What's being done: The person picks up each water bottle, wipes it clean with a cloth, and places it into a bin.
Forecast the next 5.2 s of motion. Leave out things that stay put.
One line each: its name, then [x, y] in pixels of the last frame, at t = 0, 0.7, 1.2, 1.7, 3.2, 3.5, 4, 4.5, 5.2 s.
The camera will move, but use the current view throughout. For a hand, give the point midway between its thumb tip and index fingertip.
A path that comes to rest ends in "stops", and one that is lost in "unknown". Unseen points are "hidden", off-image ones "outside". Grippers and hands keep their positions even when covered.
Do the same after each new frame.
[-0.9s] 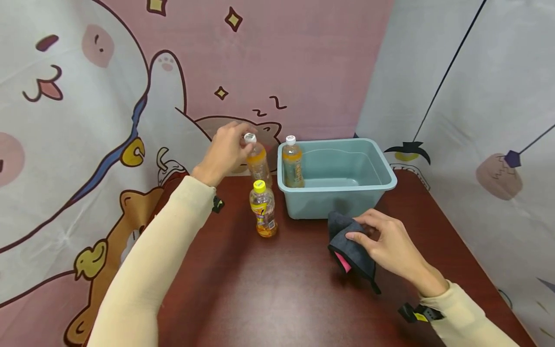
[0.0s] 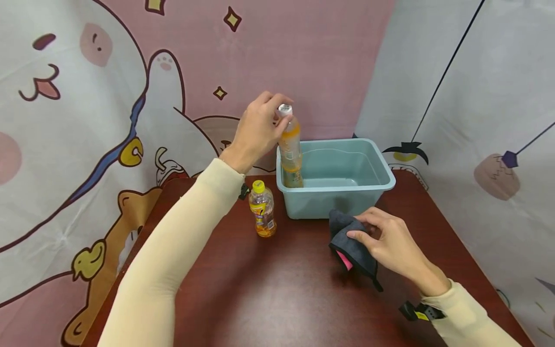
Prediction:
white-capped bottle with orange label: [290, 138] [293, 169] [294, 175] stops
yellow-capped drink bottle: [263, 209] [263, 209] [263, 209] [263, 209] [263, 209] [263, 209] [262, 207] [263, 192] [287, 151]
left hand: [298, 110] [303, 148] [303, 155] [305, 153] [272, 188] [272, 188] [270, 185] [270, 167] [294, 115]

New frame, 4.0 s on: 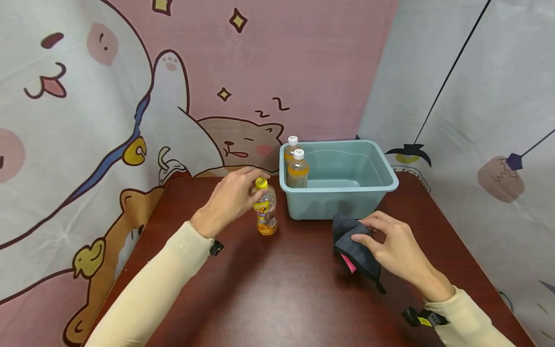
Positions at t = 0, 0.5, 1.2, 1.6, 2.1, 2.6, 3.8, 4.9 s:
yellow-capped drink bottle: [265, 207] [267, 191] [292, 150] [308, 153] [320, 163] [318, 171] [318, 177] [318, 178]
left hand: [273, 185] [274, 167] [299, 115] [321, 121] [333, 136] [335, 151] [334, 159] [284, 175]

